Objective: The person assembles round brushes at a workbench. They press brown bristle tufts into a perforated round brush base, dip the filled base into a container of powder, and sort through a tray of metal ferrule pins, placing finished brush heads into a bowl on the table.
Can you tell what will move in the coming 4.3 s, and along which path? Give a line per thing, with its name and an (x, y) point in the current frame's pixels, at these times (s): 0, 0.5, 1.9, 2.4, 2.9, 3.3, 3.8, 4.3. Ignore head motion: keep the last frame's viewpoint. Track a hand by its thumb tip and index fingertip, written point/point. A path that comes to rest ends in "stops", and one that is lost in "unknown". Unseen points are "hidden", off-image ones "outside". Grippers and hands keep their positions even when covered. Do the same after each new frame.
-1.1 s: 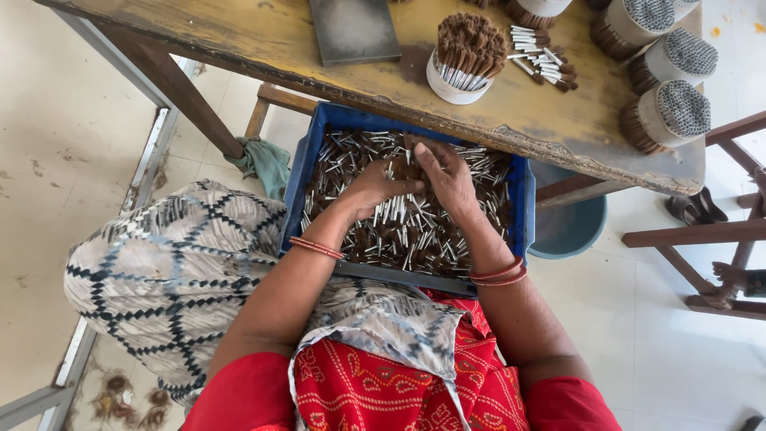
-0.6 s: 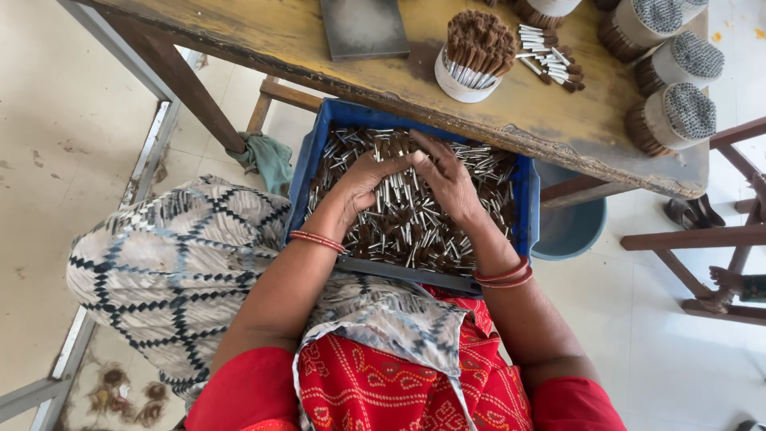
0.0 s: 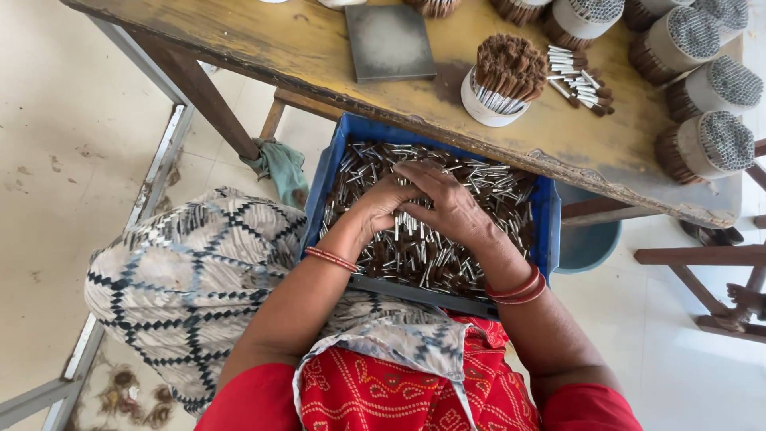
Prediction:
bunch of brown bristle tufts in metal ferrules: (405, 194) (391, 171) (417, 179) (406, 177) (415, 179) (405, 174) (411, 178) (405, 180)
left hand: (427, 190)/(431, 178) (398, 151)/(396, 149) (422, 192)/(417, 156) (423, 187)/(420, 169) (417, 178)/(419, 166) (416, 163)/(415, 155) (423, 169)/(426, 159) (421, 183)/(417, 166)
right hand: (405, 211)/(397, 164) (420, 205)/(408, 191) (416, 186)/(418, 163) (424, 185)/(420, 174) (417, 189)/(419, 171) (425, 185)/(429, 176) (439, 171)/(437, 152) (417, 180)/(418, 167)

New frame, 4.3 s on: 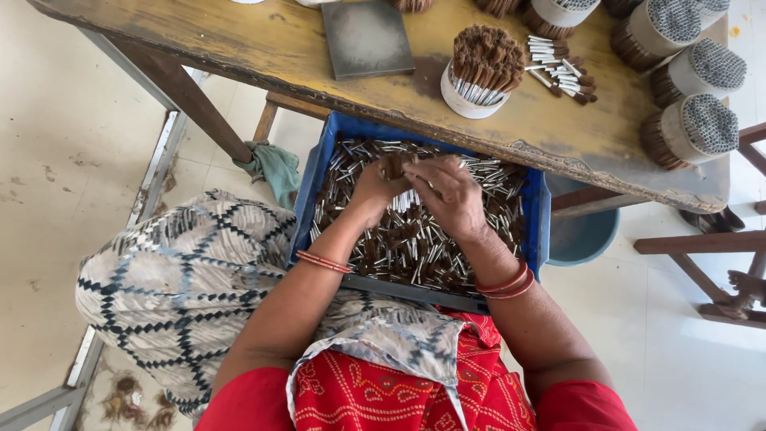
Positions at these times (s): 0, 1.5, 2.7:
left hand: (415, 181)/(411, 164) (417, 165)/(420, 159) (419, 180)/(421, 166)
right hand: (409, 178)/(410, 165) (434, 164)/(431, 157) (400, 221)/(399, 151)

